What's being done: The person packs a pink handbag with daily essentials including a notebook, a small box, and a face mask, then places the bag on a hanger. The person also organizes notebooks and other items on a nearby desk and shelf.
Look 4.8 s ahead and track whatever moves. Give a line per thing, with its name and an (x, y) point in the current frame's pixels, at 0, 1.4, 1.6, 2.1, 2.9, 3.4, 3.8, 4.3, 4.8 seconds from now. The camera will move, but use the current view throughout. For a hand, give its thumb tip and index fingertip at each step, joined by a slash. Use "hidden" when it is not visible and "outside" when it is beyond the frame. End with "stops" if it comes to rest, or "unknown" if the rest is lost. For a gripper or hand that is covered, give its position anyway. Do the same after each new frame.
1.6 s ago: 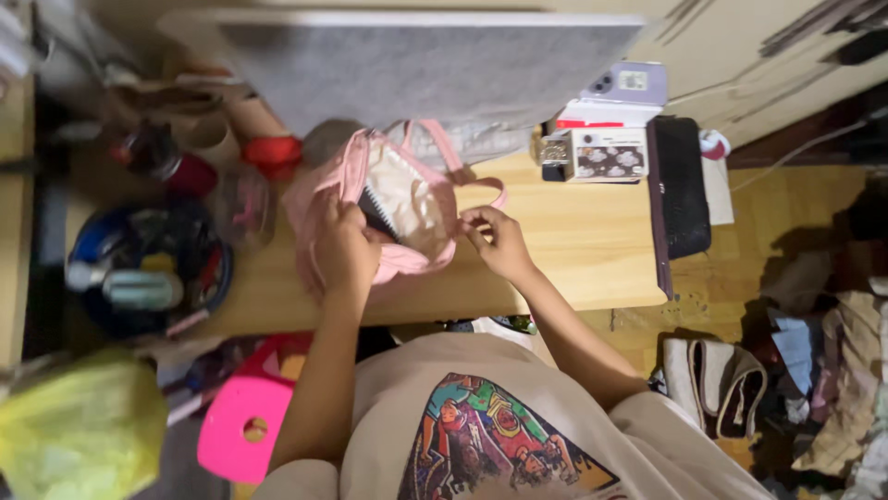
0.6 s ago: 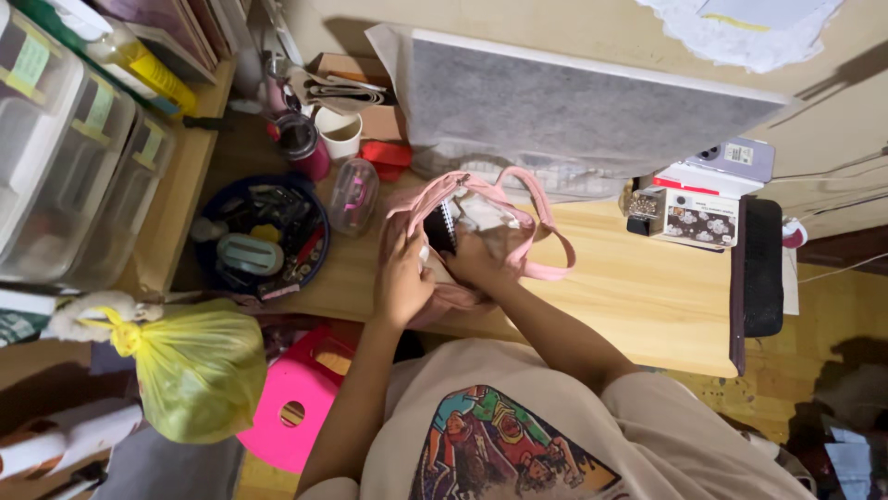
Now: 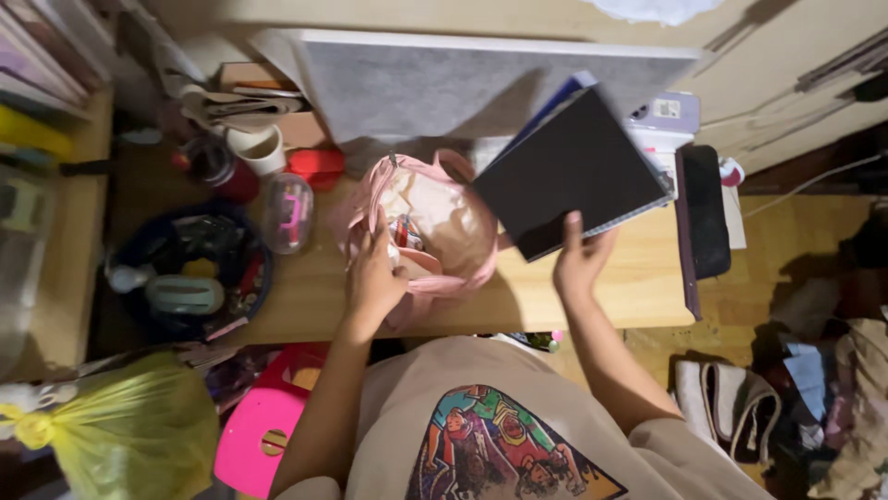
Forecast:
pink handbag: (420, 233) (418, 251) (407, 249) (401, 239) (421, 253) (419, 264) (428, 246) (459, 237) (436, 226)
stack of black and blue spiral notebooks: (572, 172) (544, 248) stops
red and white striped notebooks: (405, 232) (395, 244) (396, 240) (469, 212) (548, 248) stops
left hand: (399, 267)/(378, 204) (396, 285)/(363, 224) (388, 286)/(368, 225) (381, 284)/(354, 204) (372, 252)/(365, 208) (390, 269)/(391, 220) (374, 302)/(364, 253) (444, 290)/(421, 207) (440, 266)/(432, 229)
right hand: (574, 214)/(604, 197) (394, 242)/(389, 234) (391, 240)/(390, 233) (473, 236)/(477, 229) (557, 233)/(571, 229) (465, 246)/(471, 234) (467, 204)/(452, 199) (468, 179)/(433, 171) (444, 182)/(421, 174)

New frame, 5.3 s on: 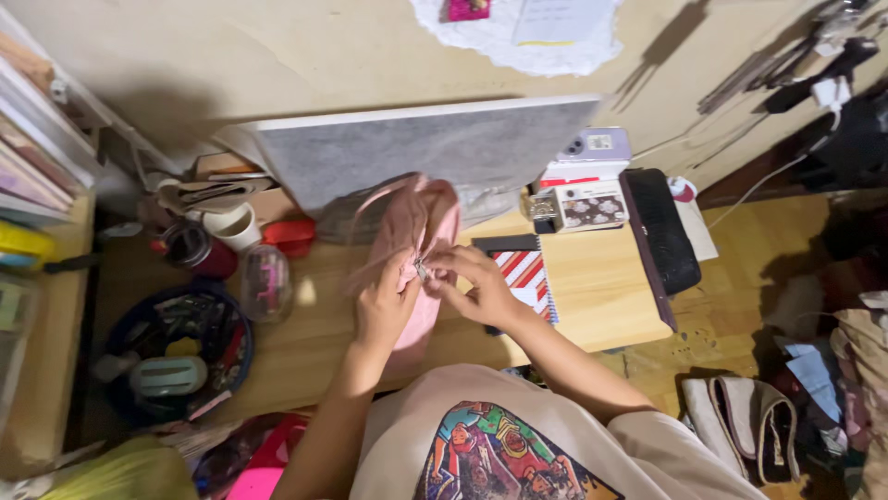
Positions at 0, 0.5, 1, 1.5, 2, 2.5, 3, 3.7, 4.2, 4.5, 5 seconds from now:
pink handbag: (413, 271) (512, 308) (582, 296) (696, 297) (636, 295) (644, 295) (633, 300) stops
red and white striped notebooks: (520, 279) (520, 279) (520, 279) (520, 279) (520, 279) (520, 279) (520, 279) (516, 285) (508, 285) (471, 283) (456, 305)
left hand: (415, 276)/(406, 254) (507, 284)/(505, 273) (571, 265)/(568, 247) (722, 387)/(731, 382) (565, 342)/(582, 337) (504, 295)/(464, 277) (514, 298)/(474, 275) (506, 306)/(497, 297) (503, 305)/(496, 297) (463, 301)/(420, 261) (433, 307)/(435, 296)
right hand: (439, 284)/(432, 263) (534, 274)/(532, 276) (677, 266)/(677, 264) (762, 311)/(726, 287) (642, 348)/(638, 344) (582, 288)/(618, 257) (578, 292)/(608, 261) (518, 295)/(533, 296) (511, 293)/(517, 290) (486, 299)/(493, 285) (464, 315)/(465, 294)

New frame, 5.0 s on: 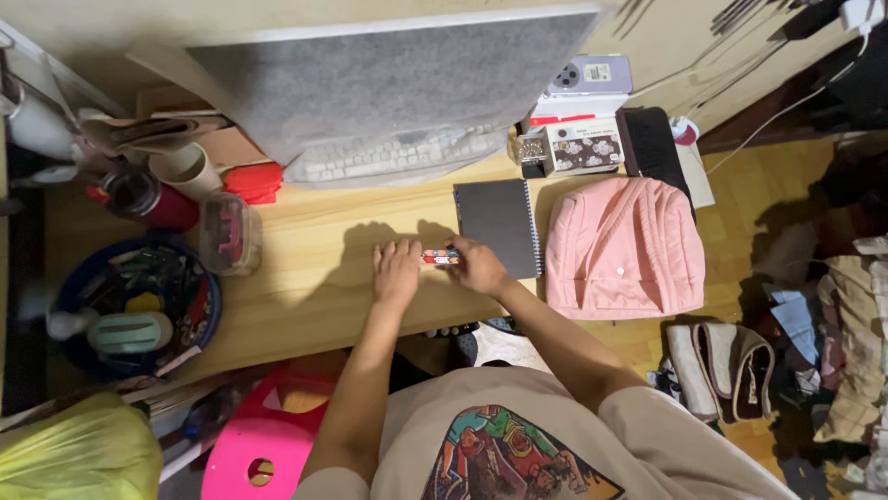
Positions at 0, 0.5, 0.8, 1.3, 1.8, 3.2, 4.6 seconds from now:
stack of black and blue spiral notebooks: (497, 228) (495, 230) (493, 232) (468, 236) (468, 251) (450, 233) (329, 199)
red and white striped notebooks: (437, 257) (396, 260) (395, 263) stops
left hand: (414, 259)/(416, 247) (392, 266)/(381, 268) (392, 281)/(362, 263) (476, 249)/(457, 239) (448, 254)/(446, 249) (421, 245)/(417, 229) (329, 215)/(327, 207)
right hand: (446, 267)/(447, 244) (500, 257)/(535, 227) (499, 261)/(538, 237) (495, 270)/(503, 257) (470, 287)/(470, 265) (470, 286)/(455, 257) (376, 266)/(352, 208)

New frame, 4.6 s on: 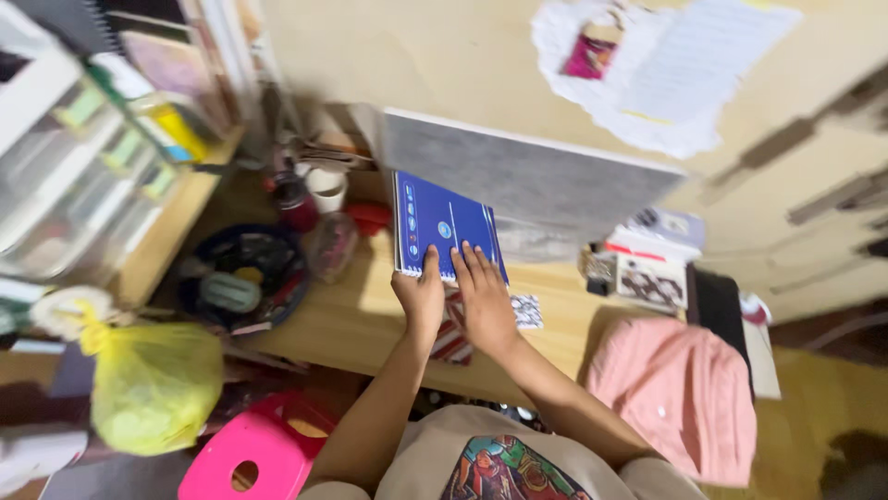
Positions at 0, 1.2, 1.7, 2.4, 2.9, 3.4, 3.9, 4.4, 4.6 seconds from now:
stack of black and blue spiral notebooks: (444, 232) outside (157, 20) (148, 4) stops
red and white striped notebooks: (452, 333) (452, 333) (452, 333) (452, 333) (452, 333) (452, 333) (451, 324) (434, 307) (433, 303)
left hand: (432, 248)/(431, 243) (190, 53)/(177, 35) (189, 50)/(156, 16) (225, 83)/(186, 57) (253, 117)/(199, 99) (380, 225)/(361, 202) (444, 325)/(440, 322) (424, 312)/(422, 293) (420, 301)/(419, 282)
right hand: (451, 301)/(454, 247) outside (213, 76)/(239, 62) (248, 98)/(253, 94) (358, 171)/(356, 167) (476, 298)/(492, 290) (459, 323)/(460, 321) (447, 320)/(449, 301) (444, 314)/(444, 296)

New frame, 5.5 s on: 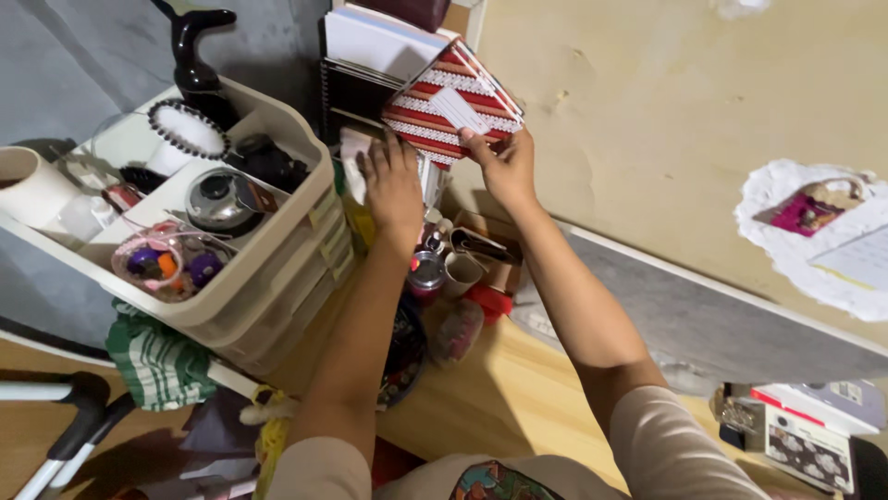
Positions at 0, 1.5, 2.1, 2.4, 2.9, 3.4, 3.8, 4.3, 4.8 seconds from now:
red and white striped notebooks: (452, 107) (389, 145) (439, 150) (414, 161) (398, 162) (386, 160) (382, 155) (375, 148) (365, 138)
left hand: (410, 169)/(402, 140) (405, 244)/(380, 208) (431, 226)/(384, 201) (430, 219)/(388, 196) (394, 237)/(379, 220) (385, 245)/(364, 221) (386, 251)/(362, 221) (397, 248)/(363, 216) (400, 252)/(357, 218)
right hand: (467, 131)/(474, 113) (399, 161)/(420, 146) (450, 162)/(455, 139) (424, 175)/(431, 154) (400, 197)/(429, 150) (378, 202)/(417, 150) (378, 198)/(424, 157) (392, 211)/(413, 167) (405, 232)/(403, 192)

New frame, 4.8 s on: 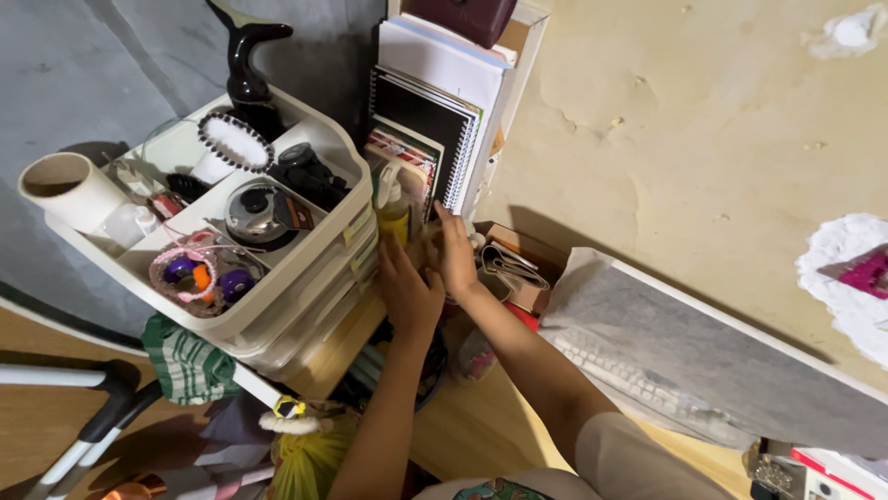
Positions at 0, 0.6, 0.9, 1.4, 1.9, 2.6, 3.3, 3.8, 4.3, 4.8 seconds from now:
small black and white patterned card: hidden (664, 487) (664, 487) (664, 487) (653, 483) (530, 346) (511, 257) hidden hidden hidden
clear plastic box with pink handle: (478, 349) (478, 349) (478, 349) (478, 349) (478, 349) (478, 349) (478, 349) (490, 344) (479, 366) (458, 393)
folded brown paper bags: (511, 271) (511, 271) (511, 271) (511, 271) (511, 271) (511, 271) (541, 228) (520, 275) stops
left hand: (428, 270)/(388, 231) (466, 309)/(453, 275) (564, 404)/(565, 372) outside/(628, 494) outside/(548, 481) (502, 394)/(499, 377) (470, 332)/(468, 322) (493, 370)/(475, 328) (489, 397)/(469, 352) (417, 406)/(428, 406)
right hand: (434, 247)/(437, 207) (509, 332)/(511, 323) (669, 489)/(666, 482) outside (639, 488)/(680, 477) (540, 349)/(532, 340) (521, 267)/(525, 265) (525, 304)/(527, 290) (553, 362)/(552, 353) (483, 398)/(497, 364)

